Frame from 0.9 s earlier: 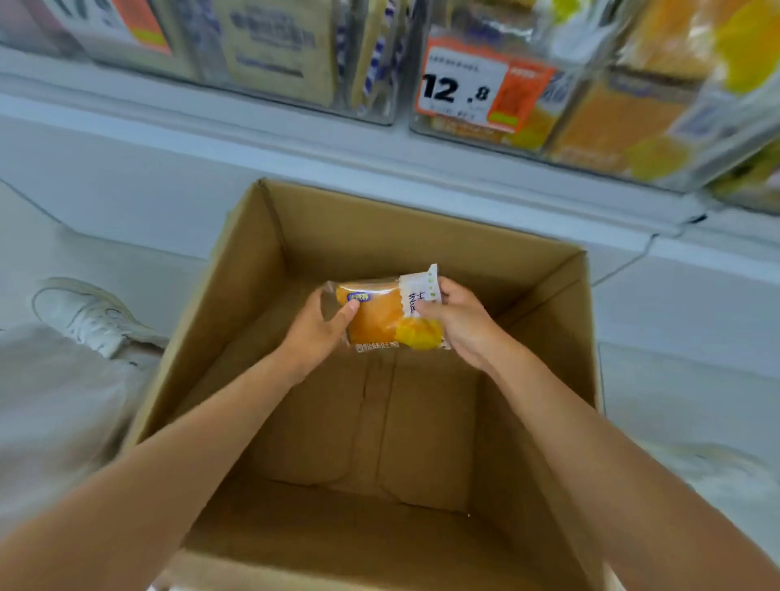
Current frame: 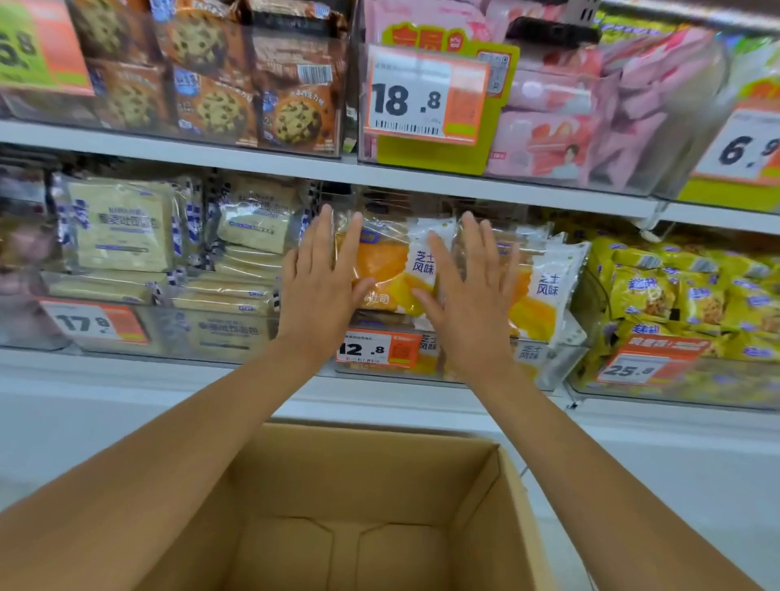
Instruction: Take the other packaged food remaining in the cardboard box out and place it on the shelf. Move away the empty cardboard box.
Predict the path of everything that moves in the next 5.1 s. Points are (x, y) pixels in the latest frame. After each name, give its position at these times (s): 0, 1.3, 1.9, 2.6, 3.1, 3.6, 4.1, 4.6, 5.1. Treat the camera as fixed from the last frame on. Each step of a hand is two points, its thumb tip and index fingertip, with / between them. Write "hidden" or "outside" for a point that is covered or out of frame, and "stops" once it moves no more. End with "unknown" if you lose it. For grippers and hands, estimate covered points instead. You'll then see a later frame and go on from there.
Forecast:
orange and white toast packet: (394, 266) (402, 269) (404, 278) (404, 278) (404, 278) (404, 278) (404, 278) hidden hidden
open brown cardboard box: (347, 530) (347, 530) (347, 530) outside outside outside outside outside hidden
left hand: (371, 277)/(347, 216) (440, 300)/(431, 237) (436, 319)/(417, 257) outside outside outside outside outside unknown
right hand: (418, 284)/(439, 235) (476, 296)/(495, 248) (474, 314)/(499, 266) outside outside outside unknown

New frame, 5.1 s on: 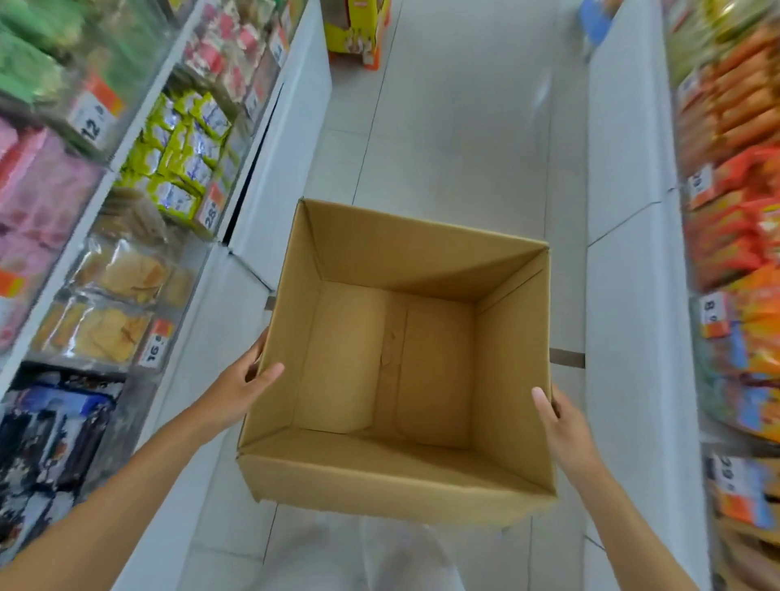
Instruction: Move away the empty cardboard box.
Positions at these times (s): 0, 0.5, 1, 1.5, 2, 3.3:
open brown cardboard box: (400, 363) (458, 138) outside outside outside outside
left hand: (285, 360)/(273, 328) (373, 94)/(356, 92) outside outside outside outside
right hand: (533, 390)/(540, 381) (571, 117)/(575, 135) outside outside outside outside

